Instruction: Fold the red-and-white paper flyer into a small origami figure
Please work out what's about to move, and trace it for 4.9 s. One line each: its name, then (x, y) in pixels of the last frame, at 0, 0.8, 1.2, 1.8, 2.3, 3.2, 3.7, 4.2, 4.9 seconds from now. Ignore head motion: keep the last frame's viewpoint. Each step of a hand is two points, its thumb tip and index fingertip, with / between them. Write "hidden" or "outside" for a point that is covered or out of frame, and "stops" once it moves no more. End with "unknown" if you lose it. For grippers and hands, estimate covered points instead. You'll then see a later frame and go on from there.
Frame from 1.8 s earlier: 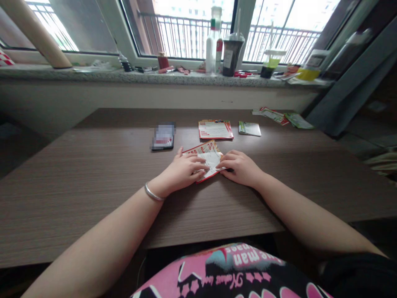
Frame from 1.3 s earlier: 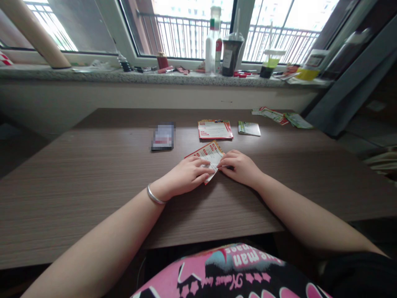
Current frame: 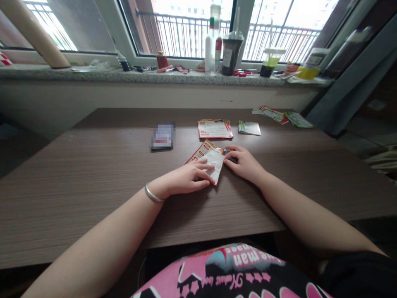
left hand: (207, 184)/(214, 187) (208, 186)/(219, 177) (211, 186)/(217, 176) (215, 184)/(219, 171) (213, 183)/(217, 167) (212, 177)/(208, 148) (212, 178)/(208, 144) (211, 171)/(208, 162) (213, 164)/(207, 163)
right hand: (224, 161)/(223, 162) (227, 155)/(227, 156) (225, 155)/(225, 156) (224, 159)/(224, 161) (225, 158)/(225, 158) (223, 162)/(226, 162) (221, 164)/(222, 164) (220, 164)/(219, 164) (216, 167)/(214, 162)

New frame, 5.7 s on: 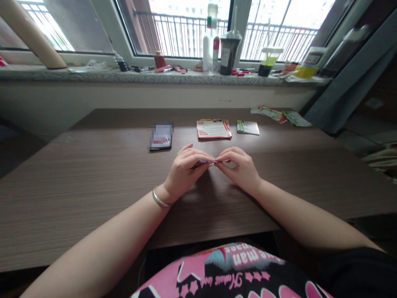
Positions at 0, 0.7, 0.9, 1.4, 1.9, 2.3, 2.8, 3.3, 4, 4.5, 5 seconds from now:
left hand: (211, 164)/(212, 164) (211, 165)/(214, 160) (211, 165)/(214, 162) (209, 164)/(212, 161) (209, 163)/(212, 163) (210, 164)/(208, 166) (210, 167)/(211, 170) stops

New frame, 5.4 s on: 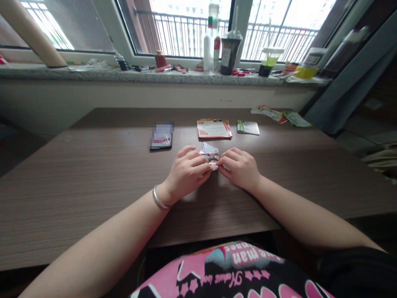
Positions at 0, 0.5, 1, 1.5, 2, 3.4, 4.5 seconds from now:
left hand: (211, 168)/(211, 171) (211, 166)/(211, 167) (196, 156)/(201, 159) (194, 159)/(200, 163) (202, 162)/(205, 166) (206, 177)/(212, 179) (208, 187)/(219, 179)
right hand: (217, 164)/(219, 165) (219, 162)/(221, 165) (221, 160)/(218, 158) (221, 161)/(218, 162) (219, 169)/(218, 170) (221, 161)/(219, 164) (225, 158)/(223, 157)

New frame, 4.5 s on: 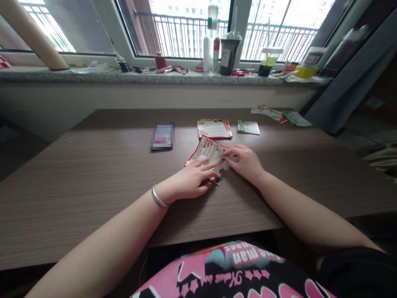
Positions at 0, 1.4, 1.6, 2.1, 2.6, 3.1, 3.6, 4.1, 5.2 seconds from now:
red-and-white paper flyer: (208, 159) (209, 160) (210, 160) (211, 160) (210, 167) (211, 165) (211, 160) (210, 156) (208, 165)
left hand: (208, 186)/(219, 178) (213, 180)/(214, 162) (212, 177)/(213, 160) (210, 175)/(207, 147) (210, 174)/(210, 145) (209, 170)/(214, 152) (213, 165)/(211, 157) (209, 166)/(209, 145) (214, 185)/(218, 170)
right hand: (225, 157)/(223, 157) (223, 160)/(223, 152) (224, 159)/(224, 153) (223, 157)/(227, 151) (220, 163)/(221, 163) (221, 162)/(221, 164) (219, 167)/(219, 158) (219, 164)/(221, 153) (219, 157)/(219, 155)

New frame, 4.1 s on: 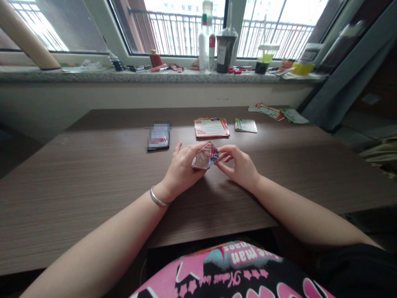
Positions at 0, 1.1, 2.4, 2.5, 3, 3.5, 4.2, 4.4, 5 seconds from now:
red-and-white paper flyer: (206, 156) (205, 165) (206, 168) (207, 169) (207, 169) (208, 164) stops
left hand: (206, 165)/(205, 144) (212, 185)/(215, 170) (213, 191)/(224, 179) (213, 191)/(223, 179) (212, 192)/(222, 180) (212, 184)/(220, 174) (214, 182)/(217, 169) stops
right hand: (216, 163)/(217, 152) (216, 156)/(216, 154) (219, 155)/(221, 156) (218, 155)/(219, 156) (217, 160)/(215, 155) (218, 157)/(220, 158) (219, 160)/(223, 159) (219, 162)/(220, 159) (220, 163)/(221, 162)

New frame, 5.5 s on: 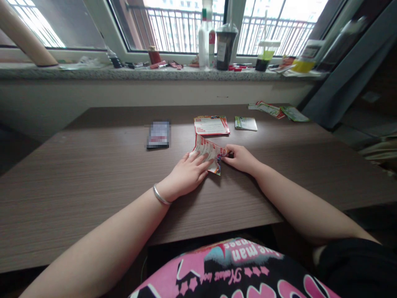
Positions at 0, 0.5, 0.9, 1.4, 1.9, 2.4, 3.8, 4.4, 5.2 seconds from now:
left hand: (209, 173)/(214, 161) (210, 175)/(198, 147) (214, 177)/(204, 139) (209, 166)/(204, 135) (204, 158)/(203, 150) (209, 160)/(210, 155) (211, 165)/(207, 163) (210, 163)/(208, 162) (209, 159)/(209, 161)
right hand: (222, 159)/(225, 159) (222, 159)/(223, 159) (221, 161)/(219, 160) (221, 160)/(219, 160) (217, 161)/(214, 155) (216, 158)/(214, 157) (214, 161)/(211, 160) (214, 160)/(213, 161) (218, 161)/(218, 161)

